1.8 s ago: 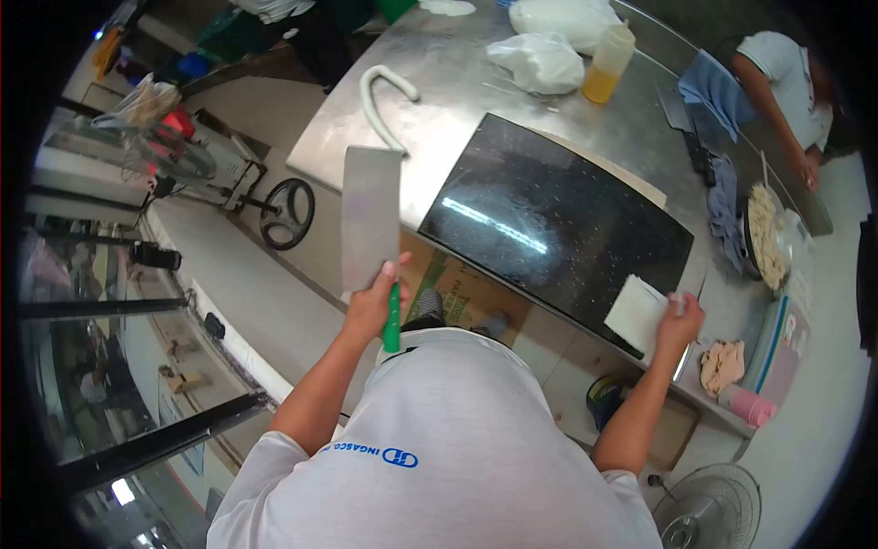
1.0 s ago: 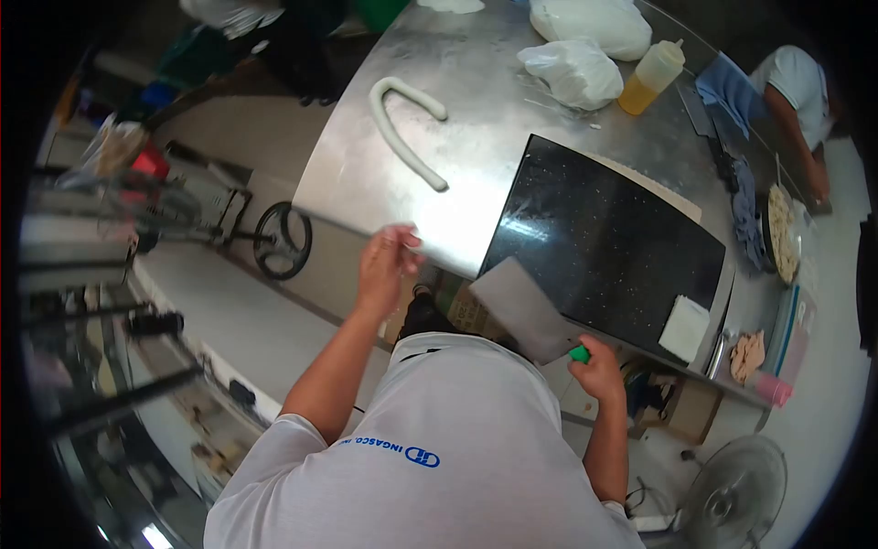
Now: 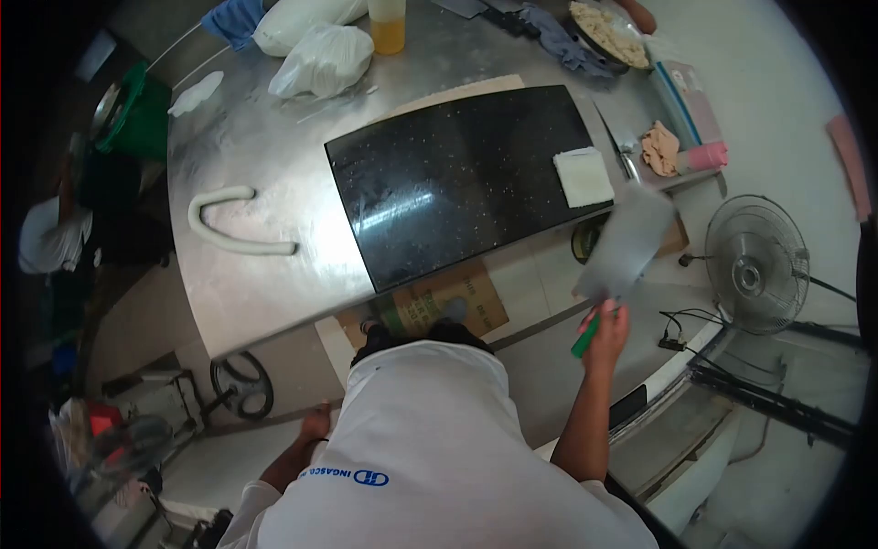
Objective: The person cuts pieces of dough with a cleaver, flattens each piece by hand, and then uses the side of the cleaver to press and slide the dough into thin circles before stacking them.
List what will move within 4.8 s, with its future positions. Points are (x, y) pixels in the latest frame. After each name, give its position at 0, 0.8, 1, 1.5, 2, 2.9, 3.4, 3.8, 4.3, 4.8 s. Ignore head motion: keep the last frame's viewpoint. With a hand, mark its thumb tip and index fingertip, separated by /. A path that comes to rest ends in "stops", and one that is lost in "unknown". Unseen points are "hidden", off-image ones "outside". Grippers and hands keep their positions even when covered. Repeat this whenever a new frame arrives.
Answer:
green-handled cleaver: (621, 257) (582, 198) (547, 236) (382, 266) (291, 289) (611, 249) (434, 305) (441, 256) (444, 261) (445, 269)
long dough rope: (198, 225) (198, 225) (199, 228) (188, 221) (218, 211) (244, 199) stops
left hand: (325, 399)/(320, 408) (295, 277)/(291, 266) (287, 249)/(290, 237) (268, 226)/(269, 223) (272, 265)/(266, 258) (457, 263)/(468, 223) (444, 285)/(474, 253) (457, 250)/(485, 220) (464, 249)/(493, 225) (465, 261)/(493, 238)
right hand: (607, 292)/(600, 297) (580, 219)/(572, 230) (540, 263)/(532, 270) (380, 312)/(384, 317) (320, 325)/(325, 320) (597, 275)/(587, 275) (443, 313)/(452, 305) (448, 275)/(460, 272) (437, 285)/(469, 267) (437, 299)/(467, 280)

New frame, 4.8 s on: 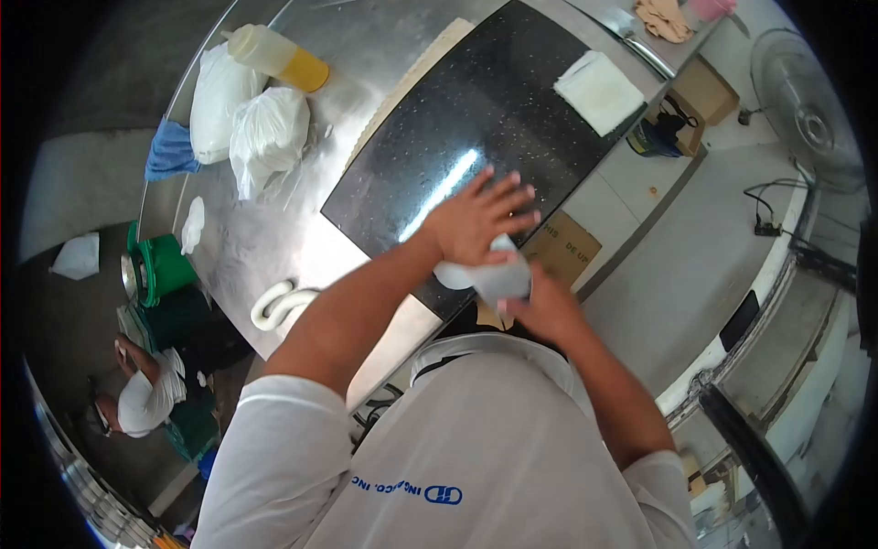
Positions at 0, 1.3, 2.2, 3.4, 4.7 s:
green-handled cleaver: (499, 270) (528, 251) (511, 334) (645, 120) (603, 277)
round dough piece: (454, 274) (466, 267) (465, 276) (513, 41) (513, 41)
left hand: (514, 255)/(533, 214) (547, 239)/(565, 195) (493, 256)/(475, 248) (492, 228)/(488, 215) (490, 275)/(481, 233)
right hand: (504, 303)/(528, 266) (535, 277)/(557, 246) (513, 370)/(539, 347) (637, 164)/(632, 160) (614, 319)/(613, 313)

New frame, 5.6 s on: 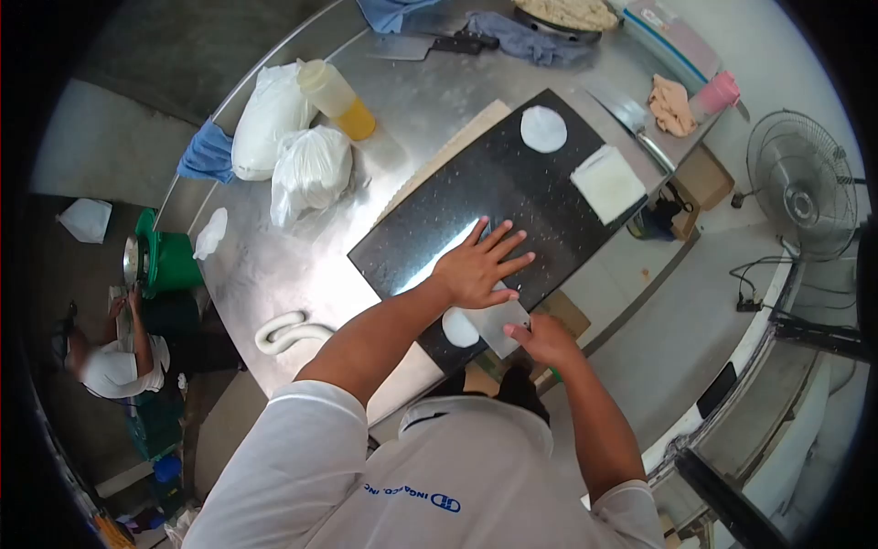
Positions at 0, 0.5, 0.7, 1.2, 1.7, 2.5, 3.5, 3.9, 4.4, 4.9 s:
green-handled cleaver: (495, 316) (494, 327) (501, 353) (513, 344) (519, 333) (536, 280) (547, 285) (623, 261) (561, 259) (342, 389)
round dough piece: (460, 327) (457, 329) (457, 328) (458, 326) (467, 326) (471, 320) (560, 311) (528, 133) stops
left hand: (511, 298)/(526, 256) (510, 318)/(534, 284) (513, 355)/(536, 325) (523, 349)/(541, 318) (538, 330)/(555, 295) (523, 265)/(530, 223) (557, 304)/(560, 288) (512, 152)/(494, 135) (359, 353)/(338, 357) (332, 389)/(325, 381)
right hand: (504, 342)/(518, 338) (496, 362)/(522, 336) (502, 387)/(530, 362) (509, 383)/(538, 349) (523, 371)/(548, 348) (530, 319)/(554, 301) (563, 329)/(575, 316) (634, 298)/(635, 293) (567, 290)/(567, 292) (379, 401)/(379, 394)

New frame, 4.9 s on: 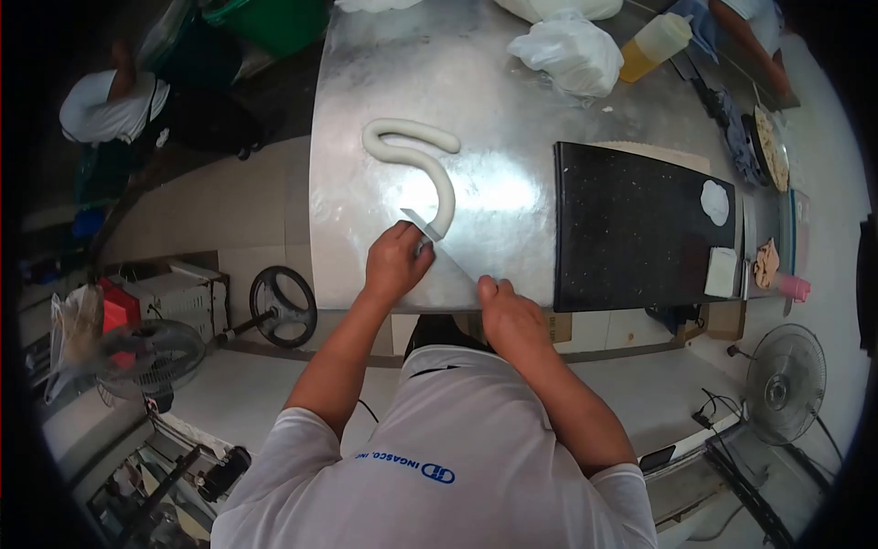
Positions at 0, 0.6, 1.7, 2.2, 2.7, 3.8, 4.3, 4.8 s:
green-handled cleaver: (446, 254) (696, 359) (594, 323) (605, 325) (616, 316) (644, 306) (658, 299) (608, 282)
long dough rope: (395, 155) (417, 152) stops
round dough piece: hidden hidden hidden hidden (586, 290) (606, 284) (607, 282) (593, 291)
left hand: (423, 245)/(422, 232) (625, 313)/(637, 279) (603, 330)/(626, 324) (617, 328)/(638, 320) (623, 328)/(643, 315) (661, 308)/(681, 294) (671, 301)/(697, 285) (621, 278)/(625, 266)
right hand: (489, 295)/(488, 287) (685, 386)/(676, 383) (582, 344)/(595, 333) (595, 342)/(605, 337) (597, 345)/(615, 337) (631, 328)/(641, 318) (638, 320)/(653, 319) (589, 311)/(605, 306)

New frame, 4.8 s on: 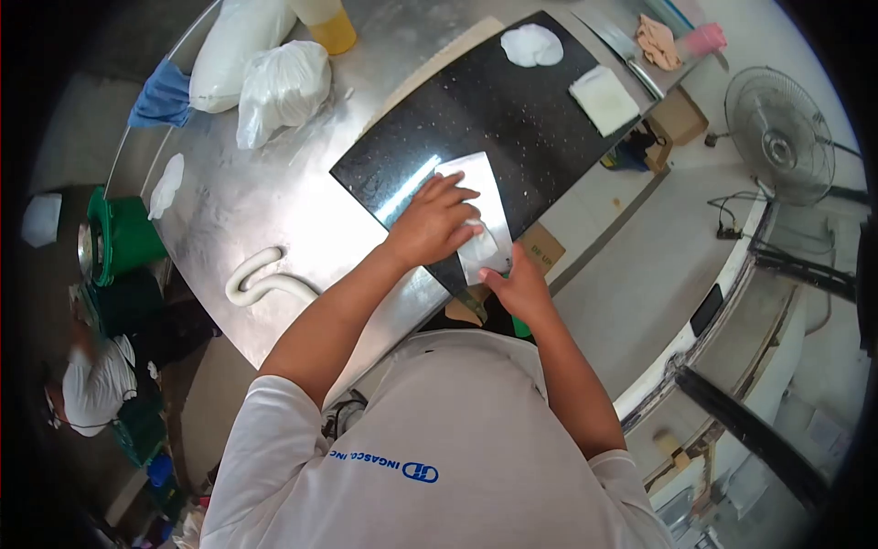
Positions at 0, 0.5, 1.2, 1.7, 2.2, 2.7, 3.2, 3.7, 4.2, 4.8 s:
green-handled cleaver: (481, 225) (519, 226) (596, 139) (339, 340) (457, 310) (615, 128) (503, 263) (508, 238) (519, 221) (521, 207)
round dough piece: (475, 246) (549, 133) (511, 54) stops
left hand: (475, 220)/(472, 205) (558, 85)/(559, 105) (375, 285)/(356, 284) (313, 331)/(301, 332) (323, 292)/(322, 307) (531, 225)/(529, 177) (518, 253)/(535, 214) (519, 250)/(543, 218) (538, 220)/(553, 184) (541, 197)/(553, 161)
right hand: (482, 268)/(502, 245) (546, 266)/(551, 247) (592, 165)/(589, 169) (384, 341)/(379, 332) (498, 331)/(498, 316) (630, 150)/(619, 154) (511, 275)/(516, 263) (513, 275)/(533, 245) (526, 251)/(547, 227) (529, 247)/(547, 215)

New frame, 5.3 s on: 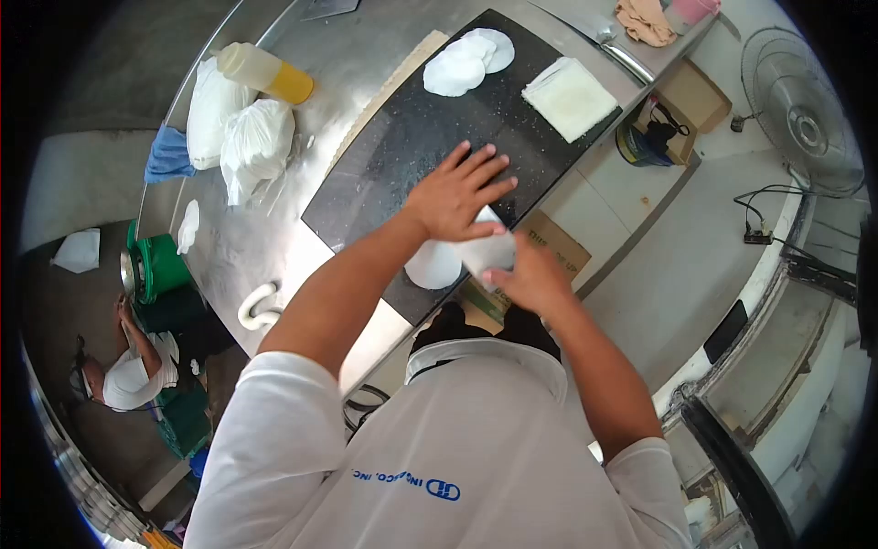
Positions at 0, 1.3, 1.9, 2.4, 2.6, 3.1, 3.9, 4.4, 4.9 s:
green-handled cleaver: (483, 240) (452, 243) (539, 230) (558, 161) (451, 252) (319, 353) (573, 133) (457, 281) (468, 263)
round dough piece: (434, 264) (437, 264) (443, 74) stops
round dough piece: hidden hidden hidden hidden hidden (296, 355) hidden hidden (425, 275)
left hand: (500, 233)/(513, 186) (429, 250)/(432, 238) (427, 75)/(418, 69) (325, 323)/(306, 326) (309, 337)/(294, 343) (302, 353)/(296, 355) (475, 247)/(471, 202) (473, 275)/(488, 231) (482, 261)/(508, 220)
right hand: (488, 274)/(514, 243) (457, 293)/(481, 272) (566, 275)/(579, 262) (563, 190)/(565, 195) (465, 291)/(473, 287) (352, 359)/(349, 355) (578, 155)/(574, 167) (474, 292)/(483, 280) (473, 285)/(504, 258)

